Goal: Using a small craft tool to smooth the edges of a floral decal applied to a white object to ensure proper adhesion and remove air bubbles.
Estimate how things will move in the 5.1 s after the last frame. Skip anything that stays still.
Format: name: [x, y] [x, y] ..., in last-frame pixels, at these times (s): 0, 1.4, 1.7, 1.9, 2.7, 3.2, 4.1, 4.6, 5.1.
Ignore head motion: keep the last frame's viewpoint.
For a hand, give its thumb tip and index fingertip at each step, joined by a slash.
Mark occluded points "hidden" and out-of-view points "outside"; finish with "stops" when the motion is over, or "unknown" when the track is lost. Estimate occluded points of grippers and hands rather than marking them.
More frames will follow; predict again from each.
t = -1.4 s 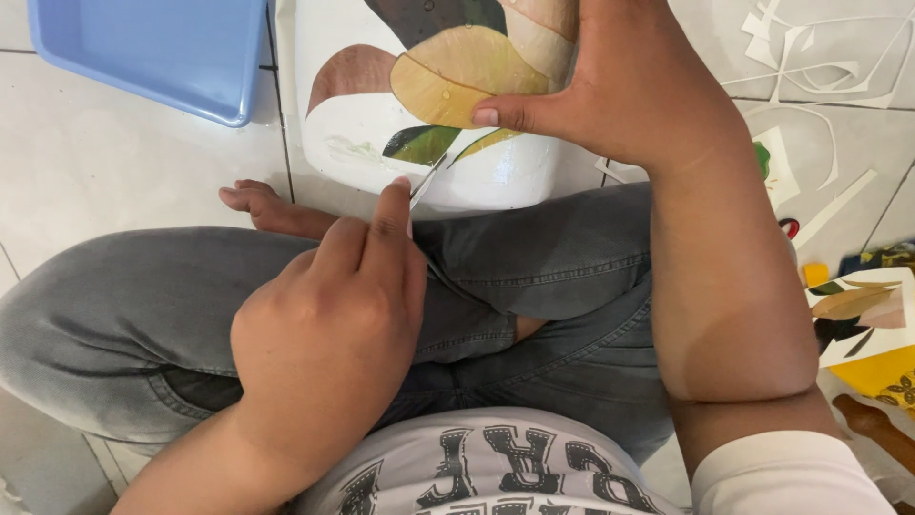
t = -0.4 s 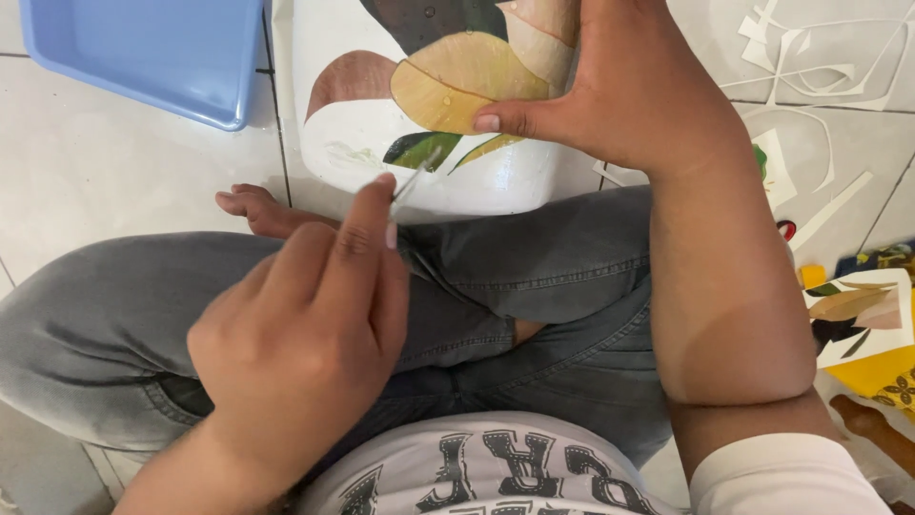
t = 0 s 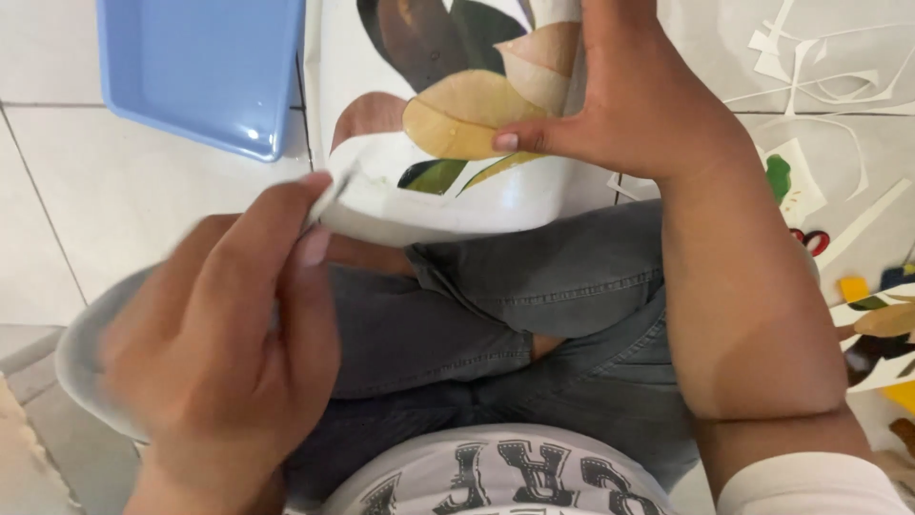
slim metal craft knife: [325, 200] [431, 187] [430, 188] [430, 188] [429, 191] [426, 194] [410, 197] stops
left hand: [314, 200]/[311, 166] [370, 210]/[431, 153] [367, 205]/[426, 150] [368, 205]/[428, 149] [371, 202]/[421, 158] [362, 209]/[417, 161] [344, 197]/[402, 164] [338, 198]/[399, 166] [337, 199]/[398, 166]
right hand: [504, 142]/outside [502, 176]/outside [499, 179]/outside stops

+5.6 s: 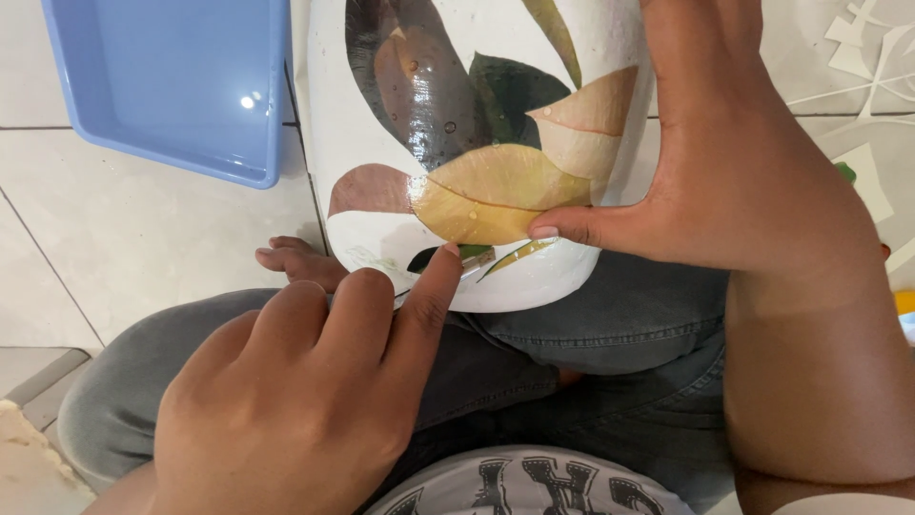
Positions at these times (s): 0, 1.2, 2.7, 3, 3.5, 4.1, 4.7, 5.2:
slim metal craft knife: [437, 282] [445, 284] [437, 294] [436, 295] [433, 299] [459, 287] [473, 239] [505, 216]
left hand: [361, 291]/[425, 245] [365, 296]/[430, 243] [381, 302]/[404, 275] [387, 295]/[391, 286] [390, 313]/[398, 278] [376, 302]/[437, 253] [438, 254]/[412, 217] [487, 244]/[451, 196]
right hand: [542, 223]/outside [543, 227]/outside [543, 224]/outside [540, 225]/outside [544, 226]/outside [544, 223]/outside [525, 238]/outside [544, 204]/outside

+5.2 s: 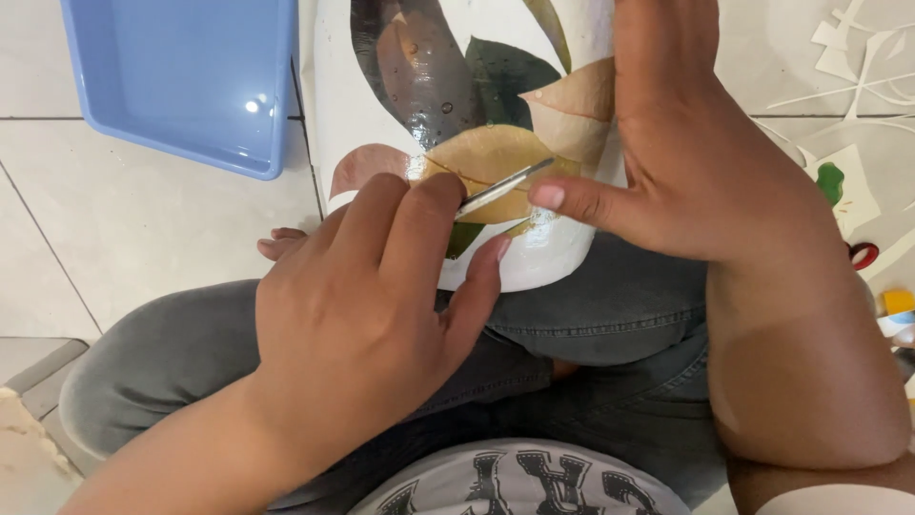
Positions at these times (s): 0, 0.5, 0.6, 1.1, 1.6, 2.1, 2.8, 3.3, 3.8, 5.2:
slim metal craft knife: [490, 193] [488, 188] [481, 196] [483, 196] [511, 191] [518, 208] [479, 196] [508, 202] [511, 207] [469, 218]
left hand: [476, 221]/[442, 172] [471, 218]/[440, 172] [468, 231]/[436, 180] [458, 225]/[435, 180] [494, 212]/[470, 163] [504, 247]/[477, 176] [477, 246]/[433, 182] [475, 219]/[461, 180] [485, 233]/[460, 188] [398, 257]/[432, 183]
right hand: [529, 192]/outside [541, 197]/outside [529, 227]/outside [533, 248]/outside [552, 261]/outside [559, 255]/outside [556, 263]/outside [551, 265]/outside [550, 262]/outside [540, 255]/outside

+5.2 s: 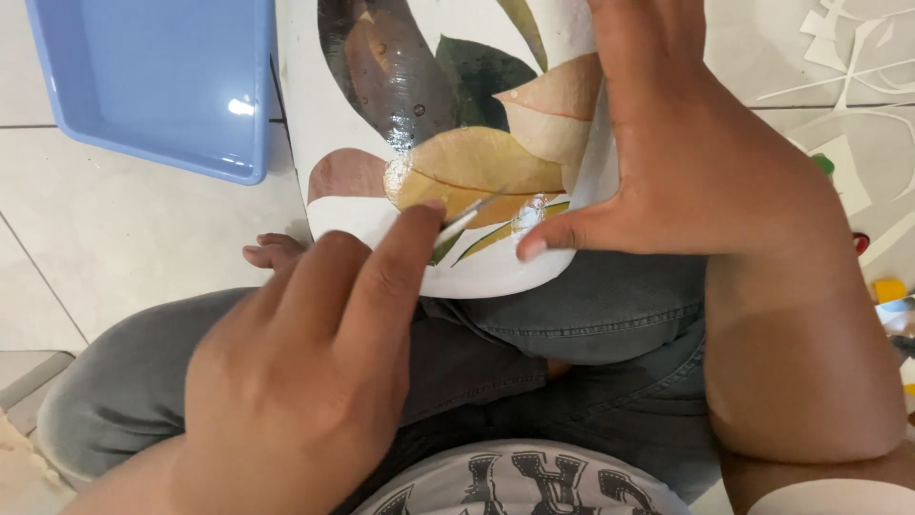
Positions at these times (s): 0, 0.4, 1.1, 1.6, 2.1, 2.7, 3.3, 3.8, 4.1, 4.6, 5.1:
slim metal craft knife: [456, 226] [459, 240] [459, 257] [460, 257] [460, 257] [459, 259] [453, 266] [451, 269] [450, 271] [445, 276] [442, 280]
left hand: [382, 268]/[415, 191] [396, 288]/[427, 202] [400, 320]/[443, 222] [398, 316]/[442, 221] [395, 309]/[443, 216] [387, 315]/[442, 216] [384, 317]/[436, 220] [373, 320]/[436, 226] [376, 321]/[434, 224] [366, 323]/[429, 226] [361, 329]/[419, 232]
right hand: [535, 258]/outside [519, 216]/outside [532, 213]/outside [536, 216]/outside [534, 215]/outside [533, 212]/outside [536, 218]/outside stops

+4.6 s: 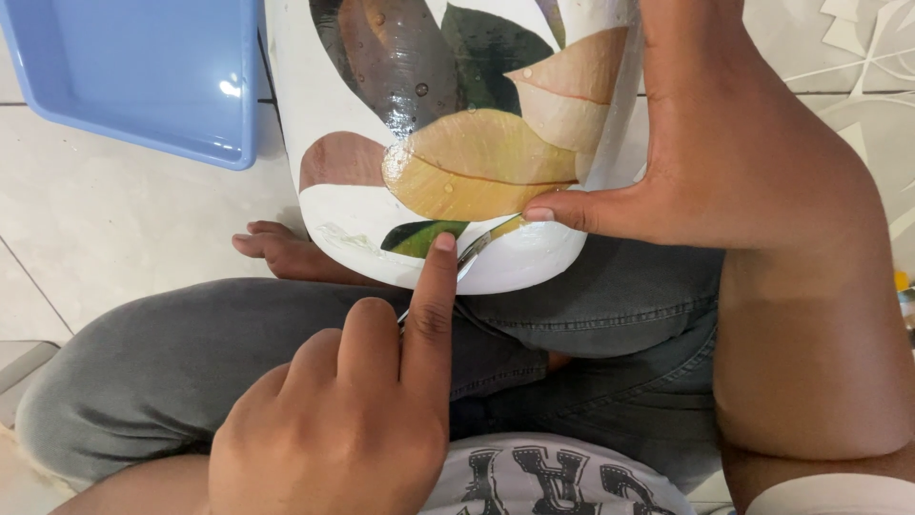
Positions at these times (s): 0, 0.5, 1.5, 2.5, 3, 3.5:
slim metal craft knife: [446, 279] [443, 283] [434, 290] [434, 296] stops
left hand: [361, 330]/[428, 225] [356, 337]/[417, 231] [356, 342]/[399, 245] [354, 346]/[399, 252] stops

